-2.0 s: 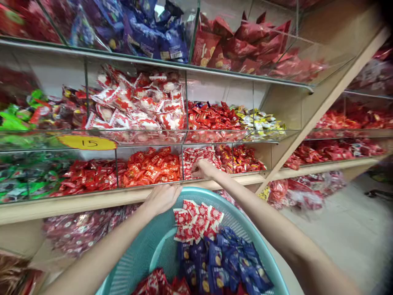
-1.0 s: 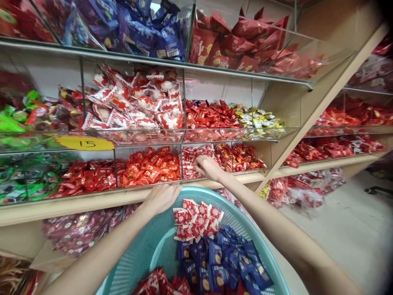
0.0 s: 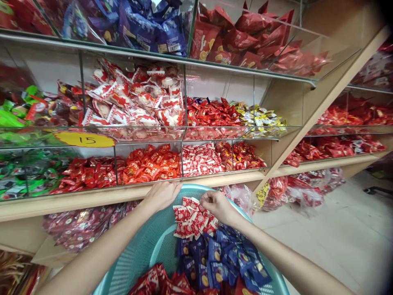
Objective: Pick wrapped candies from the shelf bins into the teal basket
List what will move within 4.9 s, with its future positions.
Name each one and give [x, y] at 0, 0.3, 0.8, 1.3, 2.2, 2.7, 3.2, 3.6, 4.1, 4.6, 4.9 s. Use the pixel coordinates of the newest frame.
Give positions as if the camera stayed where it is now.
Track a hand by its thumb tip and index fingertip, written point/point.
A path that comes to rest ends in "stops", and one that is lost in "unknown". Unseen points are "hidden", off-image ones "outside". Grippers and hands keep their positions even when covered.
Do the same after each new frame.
red and white wrapped candy: hidden hidden hidden hidden [201, 160] [203, 158] [203, 195] [201, 202] hidden hidden hidden
right hand: [202, 202]/[203, 206] [206, 198]/[205, 201] [208, 165]/[208, 166] [201, 161]/[199, 160] [201, 160]/[203, 158] [204, 159]/[203, 160] [212, 192]/[206, 192] [209, 203]/[202, 206] [210, 178]/[208, 179] [206, 156]/[206, 155] [207, 158]/[206, 157]

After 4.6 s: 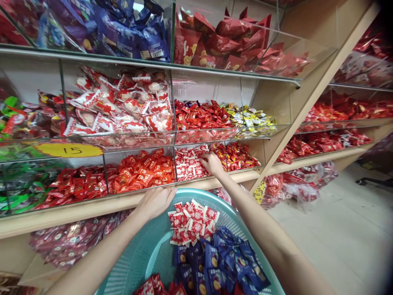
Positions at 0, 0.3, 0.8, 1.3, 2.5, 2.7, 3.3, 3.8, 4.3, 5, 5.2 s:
red and white wrapped candy: hidden hidden [199, 164] [206, 176] [208, 203] stops
red and white wrapped candy: hidden hidden hidden hidden hidden hidden [205, 161] [207, 159] [206, 178] [203, 203] [202, 204]
right hand: [201, 159]/[200, 157] [201, 161]/[200, 160] [196, 164]/[198, 159] [209, 171]/[209, 176] [205, 164]/[206, 165] [199, 163]/[202, 164] [202, 164]/[203, 164] [206, 159]/[205, 163] [207, 169]/[211, 175] [205, 195]/[209, 199] [205, 197]/[207, 200]

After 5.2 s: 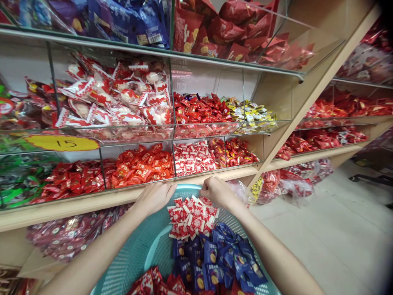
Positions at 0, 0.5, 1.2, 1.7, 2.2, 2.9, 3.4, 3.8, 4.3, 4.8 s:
red and white wrapped candy: hidden hidden [205, 159] [207, 155] [203, 196] [203, 196] [202, 196] stops
right hand: [203, 192]/[206, 195] [208, 162]/[206, 162] [206, 166]/[204, 165] [211, 156]/[210, 157] [210, 193]/[209, 195] [210, 194]/[211, 196] [206, 193]/[209, 195] [215, 166]/[216, 169] [212, 158]/[211, 159] [207, 157]/[208, 160]

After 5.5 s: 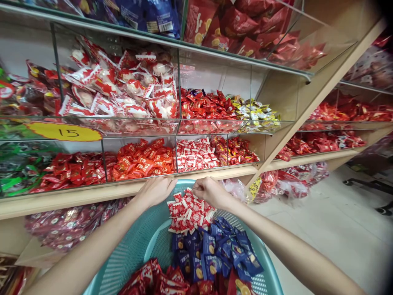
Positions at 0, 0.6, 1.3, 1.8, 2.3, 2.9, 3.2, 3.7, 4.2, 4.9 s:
red and white wrapped candy: hidden hidden hidden hidden [208, 163] [197, 188] [184, 212] [180, 225] [178, 222] [180, 221]
right hand: [195, 191]/[198, 196] [193, 186]/[193, 189] [193, 187]/[197, 191] [214, 158]/[215, 158] [211, 161]/[212, 159] [200, 185]/[202, 189] [186, 212]/[187, 215] [186, 228]/[187, 228] [184, 231]/[186, 230] [184, 234]/[187, 228]

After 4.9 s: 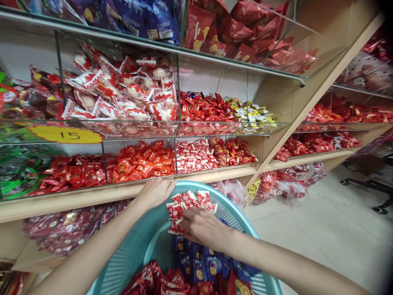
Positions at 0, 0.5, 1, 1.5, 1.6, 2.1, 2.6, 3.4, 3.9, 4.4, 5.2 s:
red and white wrapped candy: hidden hidden [206, 151] [211, 144] [212, 150] [198, 219] [186, 216] [186, 220] [189, 215] [190, 219] hidden
right hand: [184, 235]/[187, 229] [205, 161]/[206, 161] [207, 160]/[204, 154] [210, 150]/[210, 149] [212, 152]/[210, 152] [200, 219]/[196, 221] [188, 224]/[189, 225] [191, 233]/[189, 233] [194, 231]/[191, 230] [201, 172]/[201, 173] [195, 161]/[193, 160]

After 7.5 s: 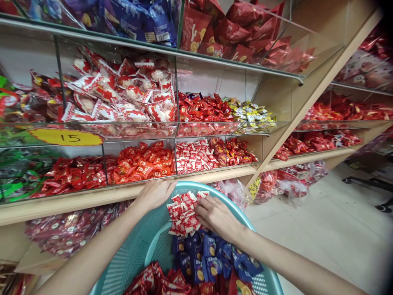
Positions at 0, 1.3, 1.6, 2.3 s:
red and white wrapped candy: hidden [197, 162] [198, 162] [190, 192]
right hand: [197, 215]/[200, 214] [197, 167]/[195, 163] [197, 167]/[196, 164] [195, 187]/[195, 189]

